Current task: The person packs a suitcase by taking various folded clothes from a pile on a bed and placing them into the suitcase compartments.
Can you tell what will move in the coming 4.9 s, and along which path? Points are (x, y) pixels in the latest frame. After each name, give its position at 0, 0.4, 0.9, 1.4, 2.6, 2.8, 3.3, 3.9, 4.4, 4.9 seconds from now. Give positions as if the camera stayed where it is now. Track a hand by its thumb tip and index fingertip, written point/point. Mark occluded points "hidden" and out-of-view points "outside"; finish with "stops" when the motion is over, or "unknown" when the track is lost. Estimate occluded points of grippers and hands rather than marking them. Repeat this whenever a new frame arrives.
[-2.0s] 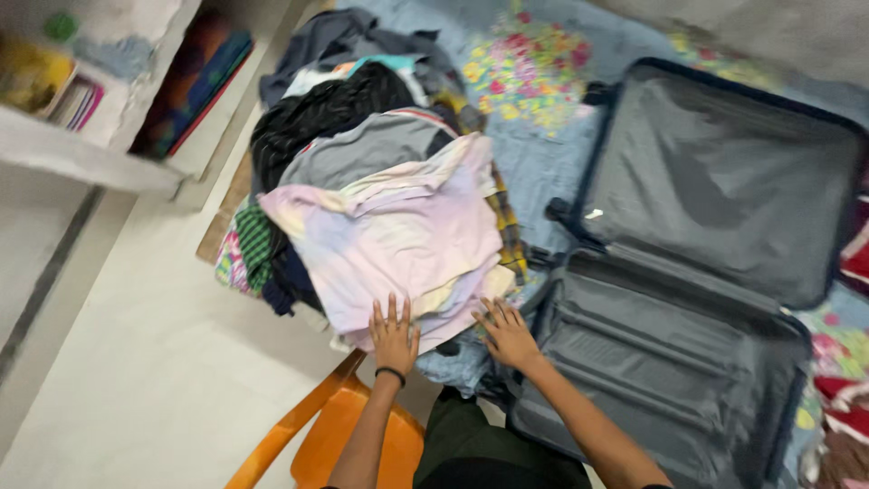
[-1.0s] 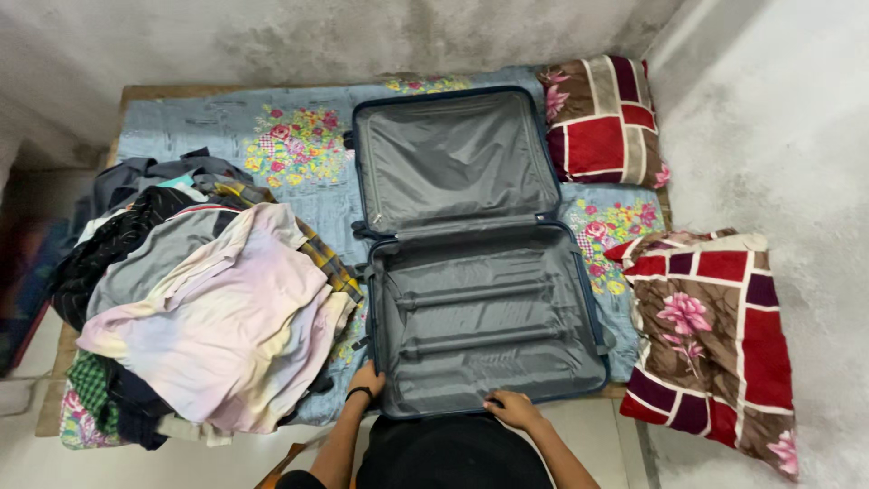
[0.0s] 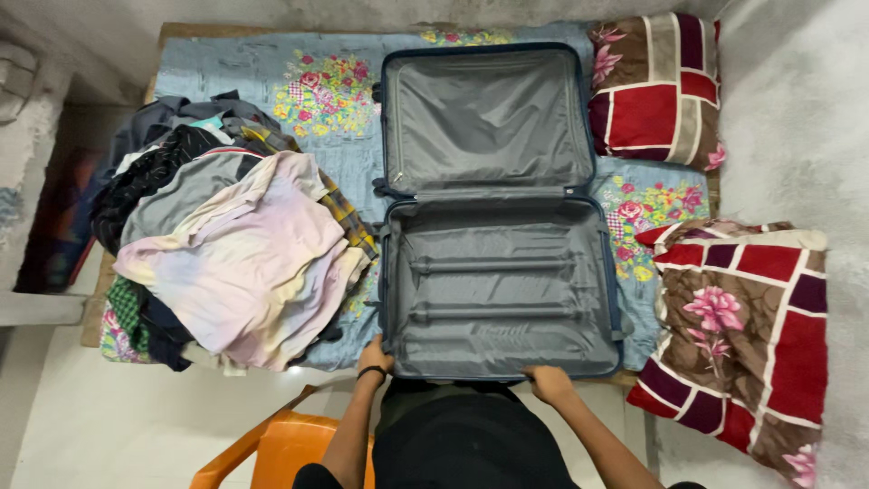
navy suitcase with gray lining: (494, 204) (491, 209) (484, 211) (485, 220) (538, 246) (541, 253) (540, 259) (544, 261) (532, 253) (533, 255)
left hand: (390, 354)/(381, 327) (398, 360)/(385, 334) (388, 275)/(385, 275) (395, 172)/(377, 167) (458, 315)/(453, 328) (460, 324)/(453, 341) (463, 342)/(457, 337) (431, 350)/(445, 331) (397, 332)/(412, 311) (404, 331)/(416, 311)
right hand: (527, 376)/(517, 364) (530, 377)/(521, 364) (501, 376)/(528, 388) (492, 389)/(524, 385) (720, 312)/(759, 300) (686, 310)/(732, 308) (491, 344)/(496, 326) (481, 338)/(494, 335) (484, 331)/(489, 325) (467, 332)/(468, 326)

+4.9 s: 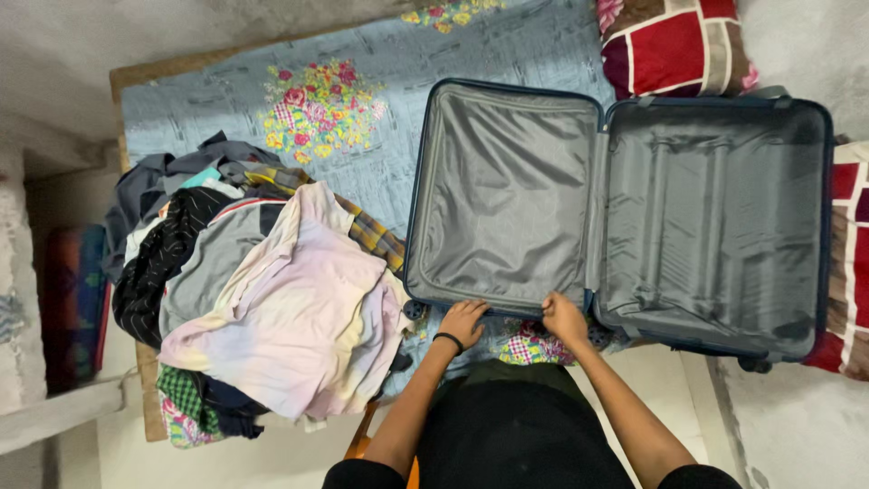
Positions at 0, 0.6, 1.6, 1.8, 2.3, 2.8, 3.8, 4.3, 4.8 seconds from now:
navy suitcase with gray lining: (599, 217) (604, 219) (587, 210) (589, 208) (582, 187) (580, 189) (585, 195) (602, 215) (591, 221)
left hand: (484, 326)/(489, 303) (454, 320)/(453, 294) (433, 290)/(425, 293) (431, 289)/(420, 285) (430, 278)/(422, 286) (432, 280)/(419, 281) (499, 154)/(496, 170) (646, 293)/(630, 289) (557, 322)/(554, 328)
right hand: (547, 310)/(546, 303) (455, 286)/(452, 282) (427, 288)/(433, 284) (427, 287)/(429, 281) (426, 188)/(429, 187) (450, 112)/(448, 114) (522, 121)/(525, 118) (613, 144)/(609, 143) (547, 274)/(556, 240)

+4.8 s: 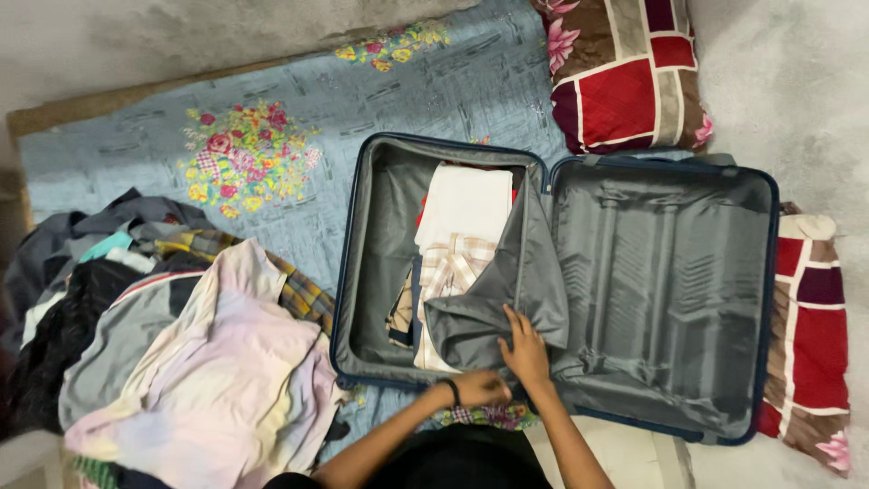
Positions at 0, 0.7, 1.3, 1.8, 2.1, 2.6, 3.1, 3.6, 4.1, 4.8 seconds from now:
navy suitcase with gray lining: (546, 285) (561, 302) (558, 310) stops
white and beige plaid shirt: (451, 276) (451, 276) (451, 276) (463, 306) (461, 309) (468, 400) (438, 375) (446, 334) (444, 324) (443, 327)
left hand: (507, 396)/(506, 395) (473, 388)/(468, 388) (446, 392)/(440, 391) (435, 408)/(433, 406) (469, 370)/(444, 345) (412, 444)/(410, 437) (455, 392)/(451, 356) (450, 376)/(438, 356) (447, 386)/(437, 379) (443, 375)/(432, 372)
right hand: (499, 341)/(508, 305) (661, 358)/(662, 340) (471, 301)/(487, 271) (465, 309)/(468, 309) (489, 356)/(487, 351) (575, 442)/(580, 411) (468, 365)/(463, 352) (450, 363)/(454, 351) (449, 365)/(458, 355) (450, 358)/(444, 354)

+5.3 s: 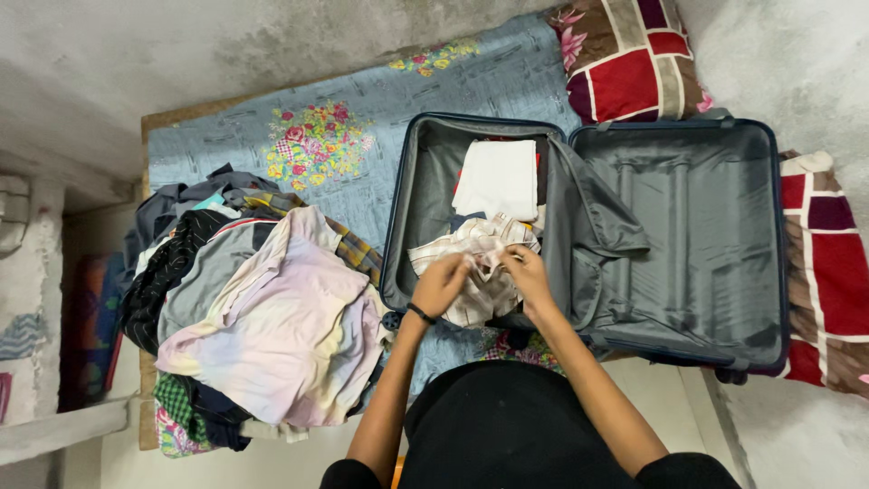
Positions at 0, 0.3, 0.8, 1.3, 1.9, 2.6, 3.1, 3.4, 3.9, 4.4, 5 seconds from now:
white and beige plaid shirt: (478, 262) (481, 260) (479, 261) (474, 265) (471, 267) (476, 265) (476, 263) (476, 265) (477, 264) (472, 273) (462, 274)
left hand: (467, 265)/(470, 268) (444, 243)/(459, 230) (476, 283)/(491, 276) (457, 312)/(474, 297) (469, 310)/(465, 313) (496, 306)/(490, 305) (505, 303)/(499, 303) (508, 306)/(501, 307) (494, 313)/(483, 314) (455, 330)/(454, 328) (441, 304)/(450, 306)
right hand: (500, 255)/(498, 257) (525, 237)/(525, 230) (478, 283)/(470, 272) (479, 309)/(474, 307) (476, 305)/(474, 298) (499, 301)/(500, 290) (511, 300)/(511, 294) (510, 300)/(511, 294) (498, 312)/(498, 308) (474, 328)/(476, 323) (492, 307)/(498, 285)

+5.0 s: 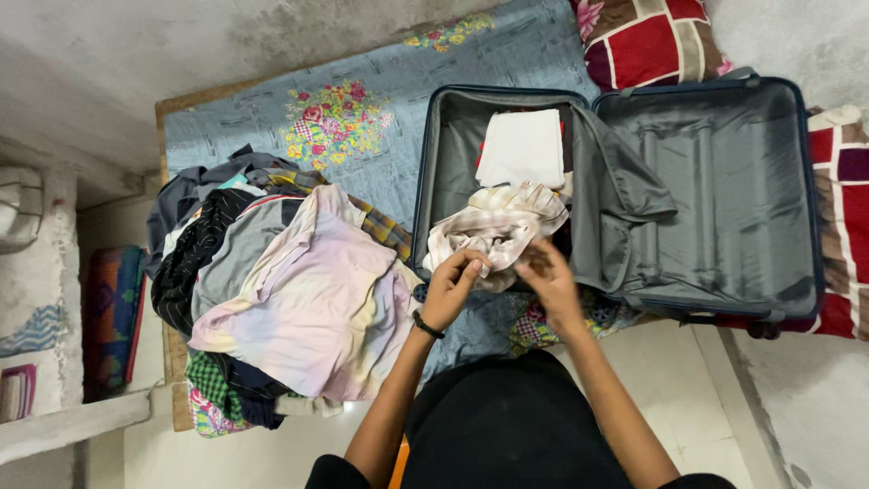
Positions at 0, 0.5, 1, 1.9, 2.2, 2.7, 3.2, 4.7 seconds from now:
left hand: (478, 262)/(485, 265) (489, 272)/(496, 275) (497, 253)/(492, 249) (513, 249)/(506, 249) (514, 251)/(506, 253) (523, 254)/(514, 256) (520, 260)/(512, 260) (497, 247)/(503, 249)
right hand: (526, 266)/(530, 245) (489, 267)/(493, 260) (506, 247)/(508, 240) (519, 243)/(518, 241) (518, 250)/(518, 247) (523, 254)/(522, 250) (519, 259)/(523, 256) (518, 257)/(519, 244)

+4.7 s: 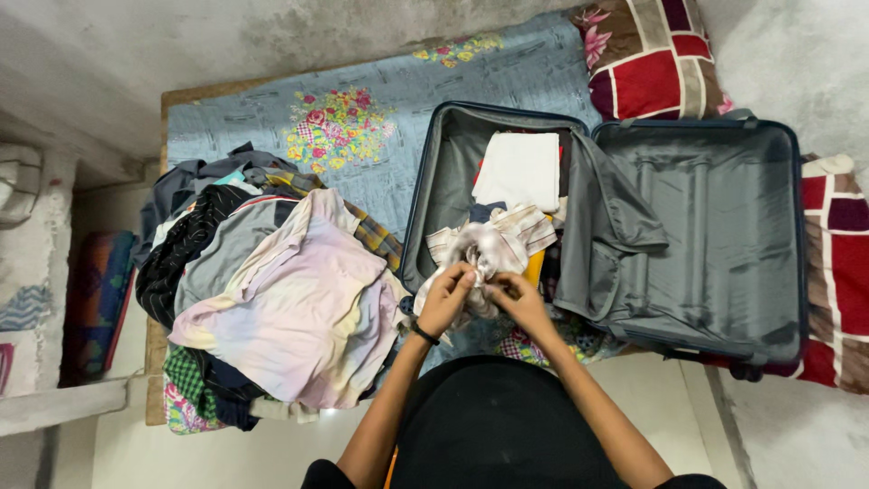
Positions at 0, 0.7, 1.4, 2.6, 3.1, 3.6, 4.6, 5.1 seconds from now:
left hand: (473, 277)/(479, 279) (453, 294)/(452, 298) (485, 301)/(484, 299) (497, 279)/(493, 278) (494, 286)/(488, 282) (470, 279)/(473, 280) (451, 312)/(452, 299) (465, 313)/(464, 302)
right hand: (495, 286)/(498, 273) (483, 281)/(486, 279) (495, 296)/(498, 290) (503, 280)/(499, 280) (500, 286)/(498, 284) (520, 270)/(529, 248) (485, 288)/(490, 287) (499, 304)/(500, 308)

